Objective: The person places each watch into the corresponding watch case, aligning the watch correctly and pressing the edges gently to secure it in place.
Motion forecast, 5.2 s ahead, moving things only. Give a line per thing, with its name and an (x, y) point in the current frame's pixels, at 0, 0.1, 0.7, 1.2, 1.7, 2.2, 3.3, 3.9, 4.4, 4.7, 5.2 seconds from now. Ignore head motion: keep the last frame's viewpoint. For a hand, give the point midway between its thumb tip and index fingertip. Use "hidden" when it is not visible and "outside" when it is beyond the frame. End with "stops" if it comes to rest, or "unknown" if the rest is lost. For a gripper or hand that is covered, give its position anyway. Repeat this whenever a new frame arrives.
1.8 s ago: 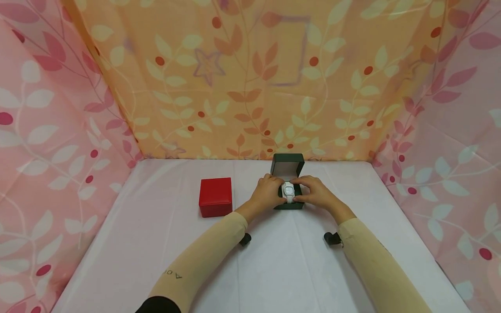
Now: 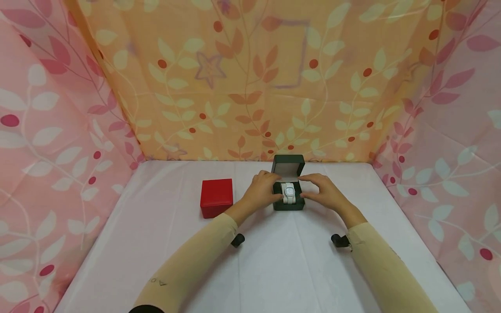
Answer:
left hand: (282, 188) (281, 186) (276, 173) (275, 164) (276, 162) (276, 162) (278, 166) (279, 170) (279, 175) (279, 178) (280, 182)
right hand: (300, 188) (302, 187) (308, 178) (309, 169) (304, 162) (301, 160) (302, 166) (304, 172) (304, 175) (303, 178) (304, 181)

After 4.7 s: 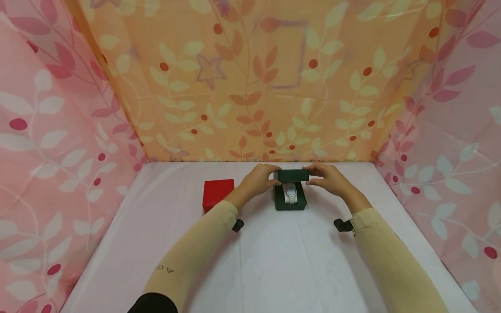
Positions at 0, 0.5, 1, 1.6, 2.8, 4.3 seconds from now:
left hand: (280, 178) (281, 182) (281, 184) (281, 189) (281, 191) (279, 193)
right hand: (304, 177) (305, 181) (305, 183) (306, 188) (305, 189) (304, 193)

